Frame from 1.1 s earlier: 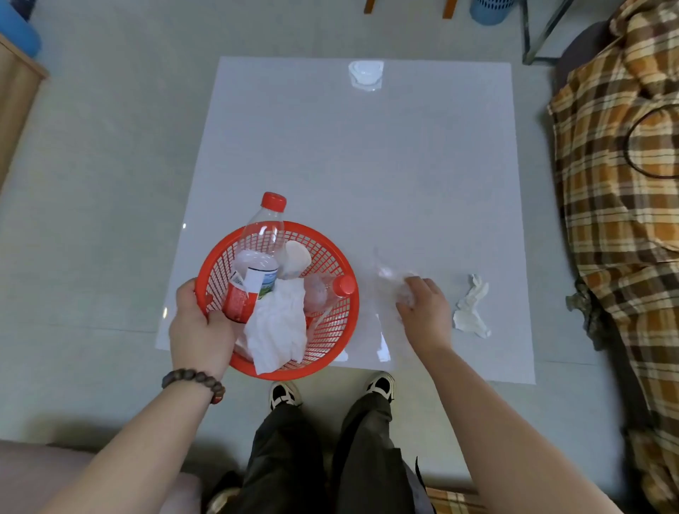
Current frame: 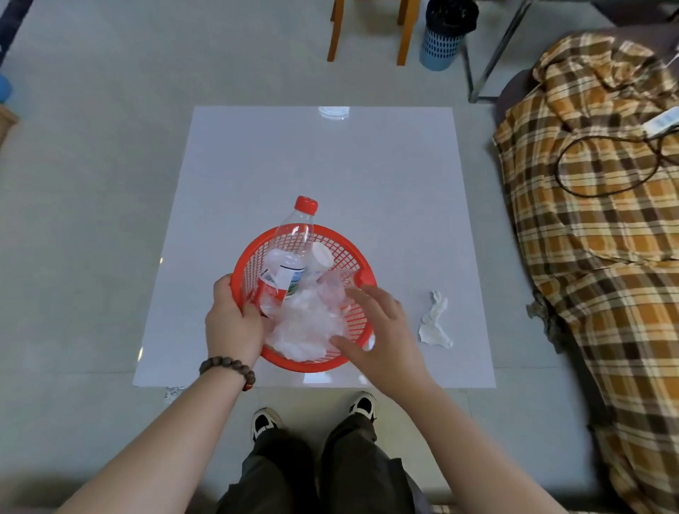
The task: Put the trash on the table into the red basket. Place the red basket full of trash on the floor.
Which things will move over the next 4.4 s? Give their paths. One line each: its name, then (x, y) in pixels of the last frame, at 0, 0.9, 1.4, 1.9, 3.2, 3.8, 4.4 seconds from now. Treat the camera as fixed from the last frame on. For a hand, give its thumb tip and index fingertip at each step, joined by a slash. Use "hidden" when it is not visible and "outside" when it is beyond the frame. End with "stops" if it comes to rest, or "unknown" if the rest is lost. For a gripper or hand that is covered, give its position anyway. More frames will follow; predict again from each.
red plastic basket: (303, 298) (330, 300) (363, 292) (368, 329) outside outside (623, 66)
clear plastic bag: (313, 305) (334, 313) (359, 304) (336, 353) outside (677, 263) (609, 92)
crumpled white tissue: (434, 322) (438, 316) (415, 301) (370, 345) outside outside (652, 77)
left hand: (243, 300)/(239, 276) (277, 304)/(276, 277) (296, 293)/(296, 262) (289, 311)/(290, 285) (655, 357)/(670, 331) (632, 227)/(636, 215) (569, 79)/(567, 57)
right hand: (331, 334)/(347, 286) (444, 323)/(433, 312) (406, 302)/(402, 280) (339, 373)/(356, 331) outside outside outside

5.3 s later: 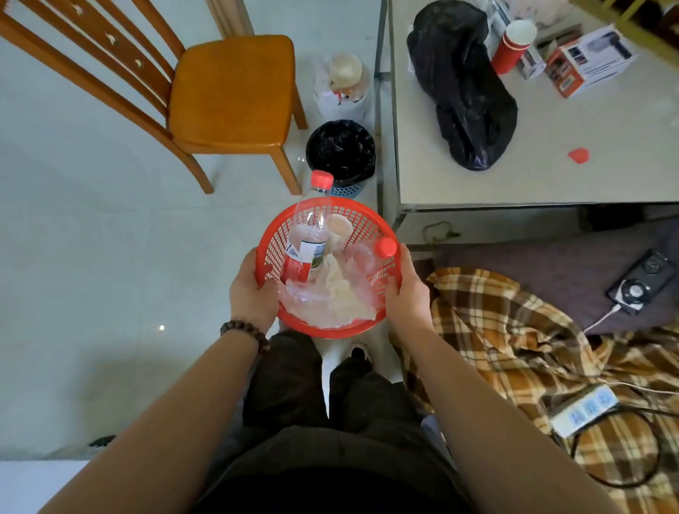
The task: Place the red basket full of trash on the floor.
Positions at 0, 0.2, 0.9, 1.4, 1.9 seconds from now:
red plastic basket: (329, 268) (326, 233) (280, 193) (321, 242) (347, 256)
clear plastic bag: (310, 297) (304, 255) (256, 188) (306, 234) (330, 250)
crumpled white tissue: (341, 293) (332, 257) (265, 208) (308, 248) (334, 261)
left hand: (271, 275)/(269, 250) (277, 220)/(274, 204) (259, 157)/(273, 151) (311, 213)/(324, 206) (332, 236)/(351, 221)
right hand: (391, 269)/(399, 240) (381, 244)/(396, 220) (293, 237)/(322, 229) (319, 275)/(342, 273) (344, 279)/(364, 283)

